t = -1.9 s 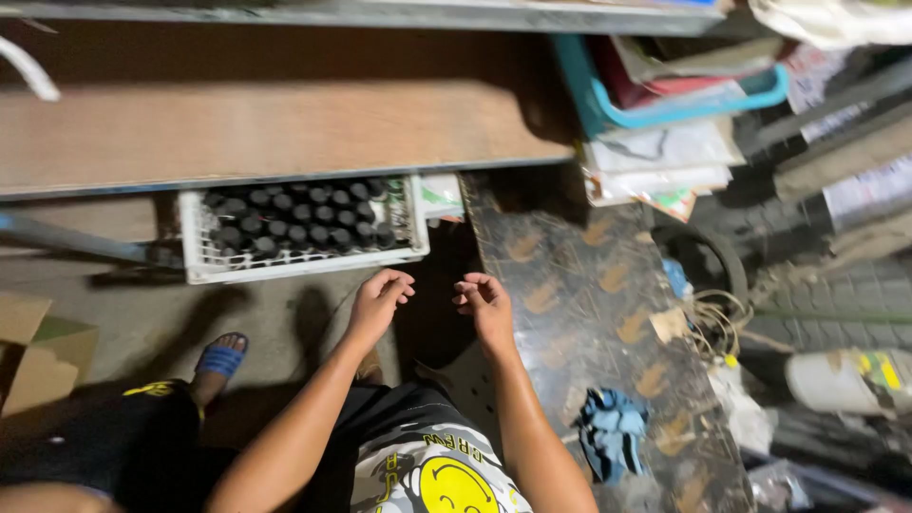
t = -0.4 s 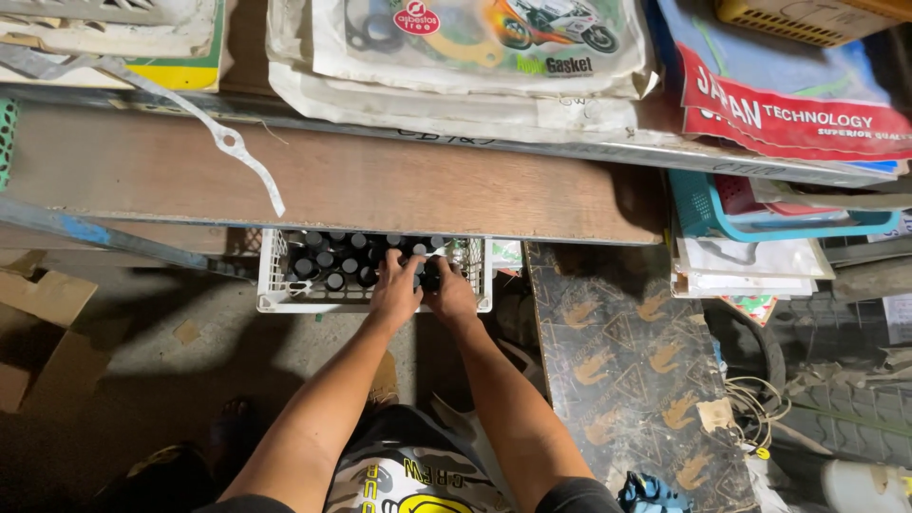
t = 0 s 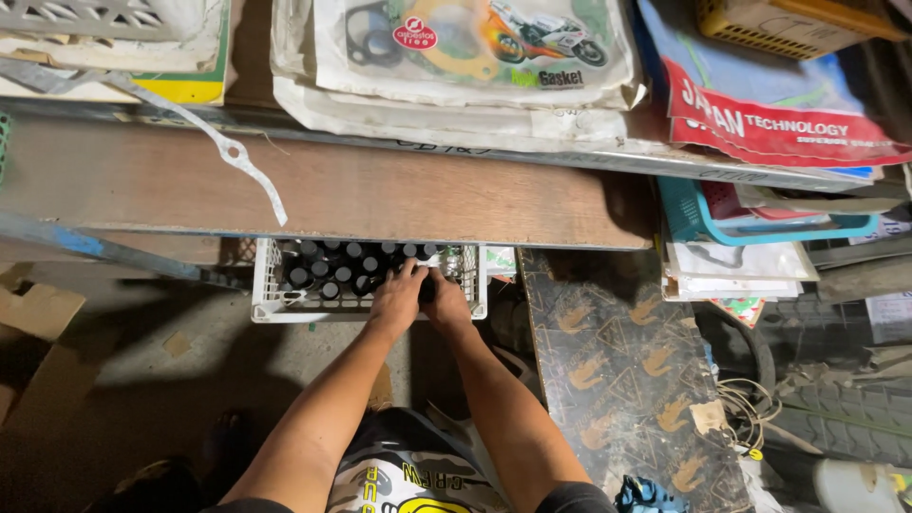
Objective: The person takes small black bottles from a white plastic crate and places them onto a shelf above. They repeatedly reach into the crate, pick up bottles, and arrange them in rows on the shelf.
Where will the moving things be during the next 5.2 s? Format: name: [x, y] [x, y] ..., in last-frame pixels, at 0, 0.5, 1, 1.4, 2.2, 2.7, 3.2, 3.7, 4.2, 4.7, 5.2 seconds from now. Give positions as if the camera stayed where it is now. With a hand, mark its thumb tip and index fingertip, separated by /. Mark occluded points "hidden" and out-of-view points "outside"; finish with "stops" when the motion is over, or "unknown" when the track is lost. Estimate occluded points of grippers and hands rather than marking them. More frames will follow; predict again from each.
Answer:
bunch of small black bottles: [425, 281] [433, 280] [459, 274] [505, 238] [520, 170] [511, 172] [505, 173] [510, 173] [559, 184] stops
left hand: [409, 297]/[423, 275] [418, 290]/[425, 275] [441, 285]/[449, 270] [470, 249]/[478, 229] [507, 186]/[512, 160] [497, 184]/[493, 128] [504, 215]/[482, 151] [510, 218]/[487, 157] [557, 219]/[531, 165] [563, 218]/[533, 164] [542, 219]/[500, 158]
right hand: [423, 303]/[429, 272] [426, 300]/[431, 268] [452, 299]/[458, 260] [518, 269]/[525, 222] [512, 189]/[538, 153] [506, 180]/[546, 146] [496, 193]/[535, 159] [503, 210]/[535, 168] [558, 208]/[590, 171] [557, 207]/[598, 169] [581, 235]/[609, 228]

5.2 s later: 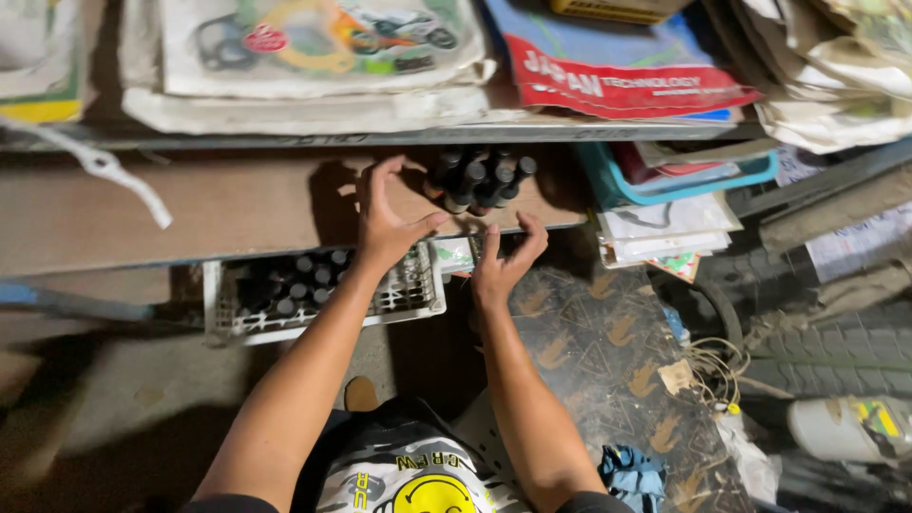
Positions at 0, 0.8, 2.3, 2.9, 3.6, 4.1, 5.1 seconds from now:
bunch of small black bottles: hidden [297, 288] [289, 286] [296, 288] [305, 283] [333, 277] [379, 192]
left hand: [450, 212]/[401, 160] [302, 316]/[279, 294] [283, 307]/[277, 284] [287, 315]/[286, 286] [292, 304]/[289, 275] [312, 295]/[311, 263] [349, 191]/[352, 171]
right hand: [492, 223]/[517, 212] [334, 308]/[335, 272] [291, 310]/[293, 271] [302, 311]/[295, 284] [308, 298]/[301, 270] [327, 304]/[326, 268] [365, 220]/[373, 170]

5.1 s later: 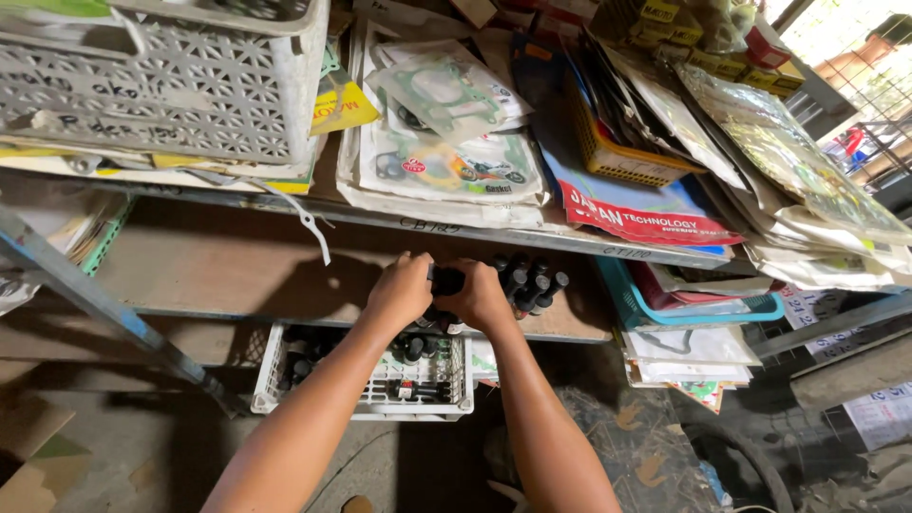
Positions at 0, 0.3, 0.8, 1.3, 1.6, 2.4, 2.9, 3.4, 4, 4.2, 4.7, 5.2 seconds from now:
bunch of small black bottles: [443, 285] [442, 282] [434, 275] [432, 278] [431, 283] [428, 280] [425, 286] [432, 300] stops
bunch of small black bottles: hidden hidden hidden hidden hidden [303, 364] [303, 364] [303, 364] [303, 364] [303, 364] [312, 374] [316, 378]
left hand: [423, 282]/[425, 269] [425, 272]/[417, 261] [424, 273]/[417, 255] [414, 298]/[409, 265] [413, 306]/[393, 259] [421, 314]/[391, 276] [418, 315]/[381, 264] [370, 357]/[363, 366] [312, 417]/[308, 410] [310, 412]/[300, 393] [315, 392]/[305, 356] [319, 388]/[322, 370]
right hand: [431, 304]/[440, 270] [428, 291]/[440, 260] [430, 283]/[443, 262] [425, 276]/[469, 245] [421, 287]/[472, 253] [414, 287]/[480, 250] [422, 308]/[471, 271] [425, 361]/[422, 362] [367, 413]/[364, 401] [350, 399]/[355, 371] [337, 391]/[343, 354] [329, 391]/[332, 366]

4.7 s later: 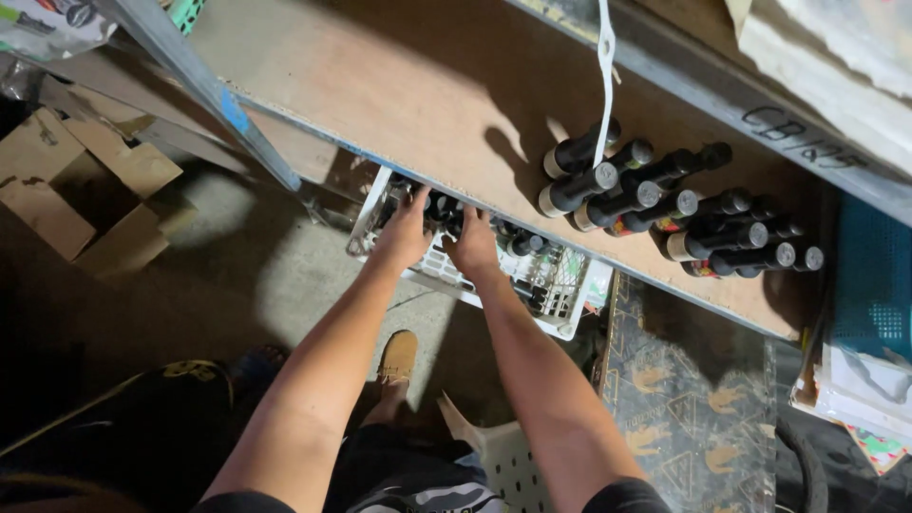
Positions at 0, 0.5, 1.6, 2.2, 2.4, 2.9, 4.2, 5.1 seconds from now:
bunch of small black bottles: [440, 214] [446, 221] [608, 303] [768, 399] [788, 414] [853, 463] outside outside
left hand: [428, 233]/[429, 185] [434, 230]/[442, 211] [568, 293]/[578, 266] [699, 355]/[712, 328] [710, 362]/[721, 333] [759, 393]/[771, 361] [829, 423]/[843, 393] [833, 399]/[835, 352]
right hand: [446, 240]/[465, 200] [440, 237]/[451, 210] [582, 295]/[586, 272] [708, 367]/[717, 330] [720, 373]/[732, 337] [764, 397]/[773, 364] [841, 433]/[845, 397] [823, 402]/[838, 358]

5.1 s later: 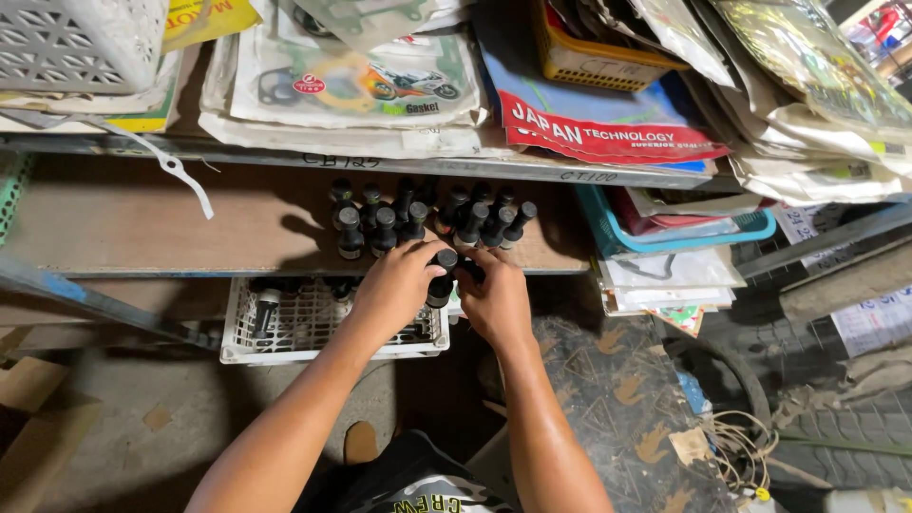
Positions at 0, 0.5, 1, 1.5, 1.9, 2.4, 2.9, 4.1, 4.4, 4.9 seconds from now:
bunch of small black bottles: [447, 271] [389, 268] [308, 270] [272, 219] [279, 204] [280, 204] [275, 202] [314, 279] stops
left hand: [443, 270]/[445, 245] [376, 270]/[376, 244] [274, 277]/[274, 247] [233, 212]/[237, 184] [236, 194]/[242, 169] [246, 206]/[252, 177] [249, 207]/[249, 170] [344, 322]/[342, 321] [365, 360]/[368, 351] [371, 373]/[375, 354]
right hand: [456, 275]/[455, 247] [399, 267]/[392, 240] [308, 273]/[297, 244] [261, 208]/[264, 185] [265, 190]/[271, 173] [263, 195]/[271, 169] [268, 198]/[280, 168] [367, 318]/[363, 314] [385, 352]/[380, 340] [393, 373]/[390, 360]

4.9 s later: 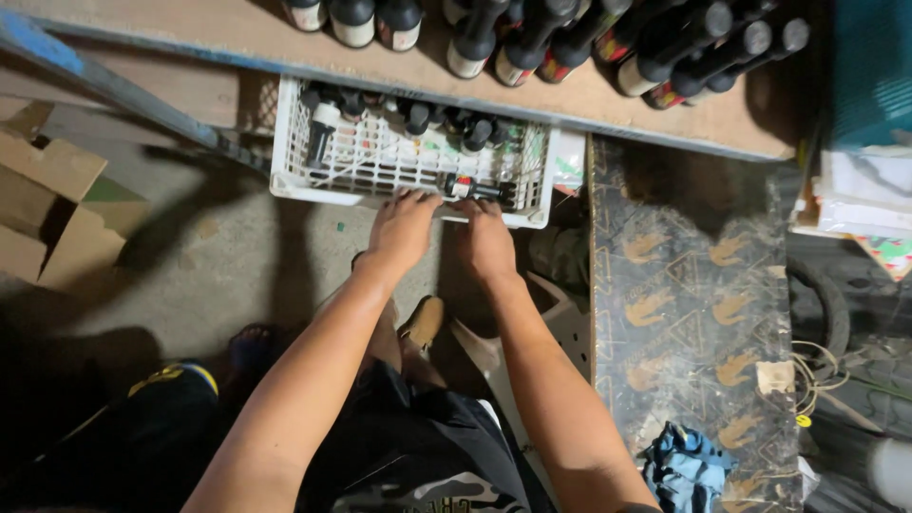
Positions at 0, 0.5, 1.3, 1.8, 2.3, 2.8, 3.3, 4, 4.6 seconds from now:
left hand: [429, 223]/[436, 199] [423, 235]/[437, 206] [459, 221]/[453, 205] [433, 240]/[443, 237] [428, 255]/[438, 249] [425, 250]/[441, 238] [415, 241]/[439, 177] [429, 254]/[442, 210] [432, 251]/[444, 226]
right hand: [461, 230]/[457, 212] [463, 233]/[456, 218] [470, 218]/[479, 197] [483, 254]/[467, 233] [463, 251]/[469, 236] [470, 188]/[493, 144] [455, 186]/[484, 142] [454, 170]/[465, 150] [463, 176]/[471, 160]

